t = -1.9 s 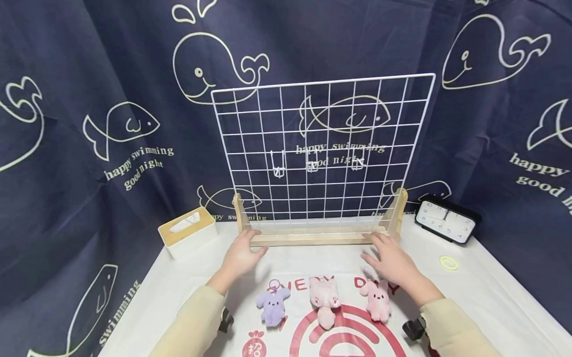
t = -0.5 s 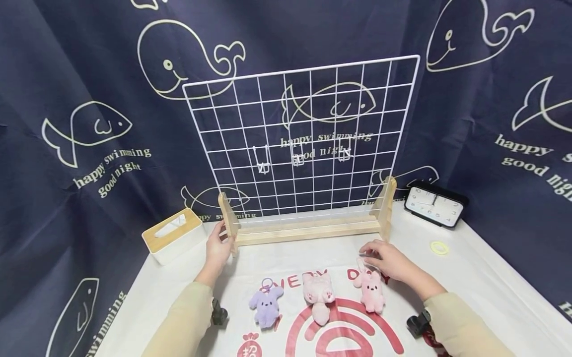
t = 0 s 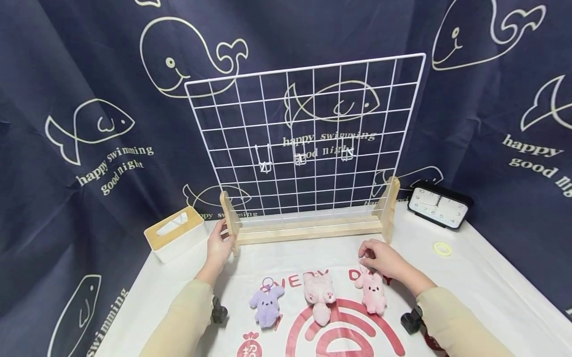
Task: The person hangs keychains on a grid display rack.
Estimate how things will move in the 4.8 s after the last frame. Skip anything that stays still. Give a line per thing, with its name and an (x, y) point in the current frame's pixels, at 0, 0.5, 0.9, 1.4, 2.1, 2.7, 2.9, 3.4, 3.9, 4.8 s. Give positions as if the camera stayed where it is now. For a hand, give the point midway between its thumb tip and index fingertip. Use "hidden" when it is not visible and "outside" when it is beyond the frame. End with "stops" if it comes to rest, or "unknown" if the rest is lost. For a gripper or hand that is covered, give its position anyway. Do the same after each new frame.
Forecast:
pink long-eared plush keychain: (373, 293) (373, 293) (373, 293) (373, 286) (360, 261) (351, 236) (351, 225) (350, 207) (352, 193) (350, 182)
right hand: (366, 261) (367, 258) (367, 256) (368, 249) (362, 232) (357, 207) (357, 198) (356, 177) (359, 160) (360, 147)

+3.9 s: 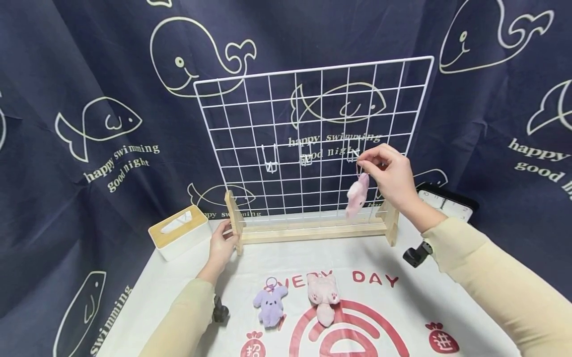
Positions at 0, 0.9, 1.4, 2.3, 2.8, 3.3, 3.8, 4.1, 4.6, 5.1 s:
pink long-eared plush keychain: (357, 194) (356, 183) (349, 183) stops
right hand: (366, 161) (366, 148) (363, 148) (377, 158) (354, 193) (327, 248) (322, 272) (322, 276) (325, 277) (329, 276)

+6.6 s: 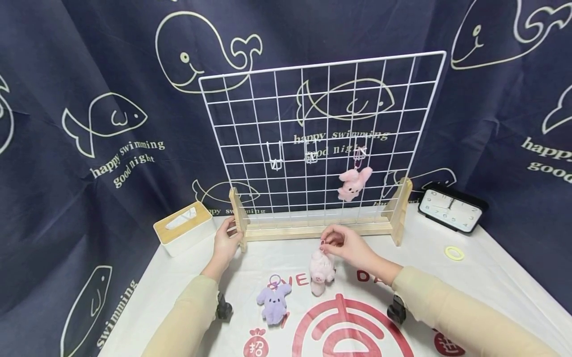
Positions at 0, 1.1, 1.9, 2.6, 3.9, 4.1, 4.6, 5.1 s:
pale pink plush keychain with tail: (322, 271) (318, 222) (311, 202) (309, 190) (308, 183) stops
right hand: (327, 244) (324, 201) (320, 177) (318, 164) (318, 156) (318, 156) (320, 155) (325, 164)

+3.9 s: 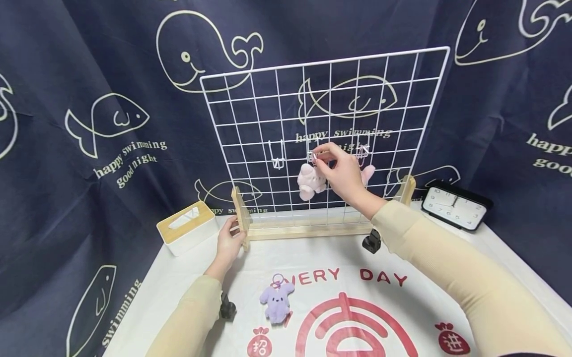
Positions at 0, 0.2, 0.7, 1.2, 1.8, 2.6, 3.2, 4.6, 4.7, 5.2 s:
right hand: (320, 155) (320, 154) (322, 154) (327, 163) (322, 192) (290, 254) (278, 277) (280, 280) (280, 279) (276, 286)

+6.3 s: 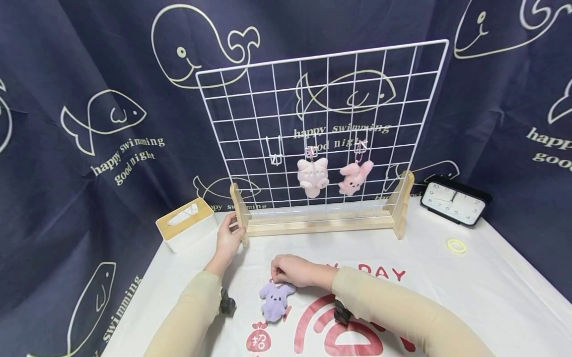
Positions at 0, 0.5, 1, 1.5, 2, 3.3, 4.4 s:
purple long-eared plush keychain: (276, 300) (276, 300) (276, 297) (281, 273) (284, 254) (277, 210) (279, 188)
right hand: (280, 282) (277, 274) (279, 267) (280, 249) (282, 236) (280, 185) (283, 163)

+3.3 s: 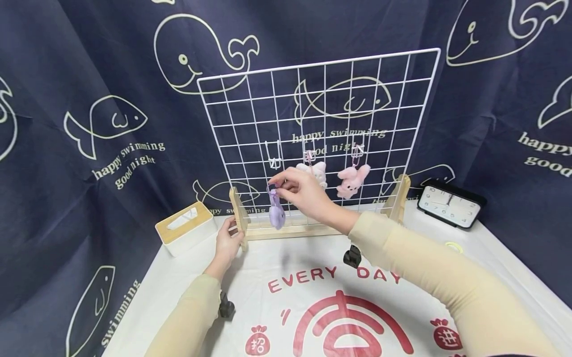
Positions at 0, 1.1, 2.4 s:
purple long-eared plush keychain: (276, 212) (278, 190) (276, 186)
right hand: (279, 188) (282, 167) (281, 164)

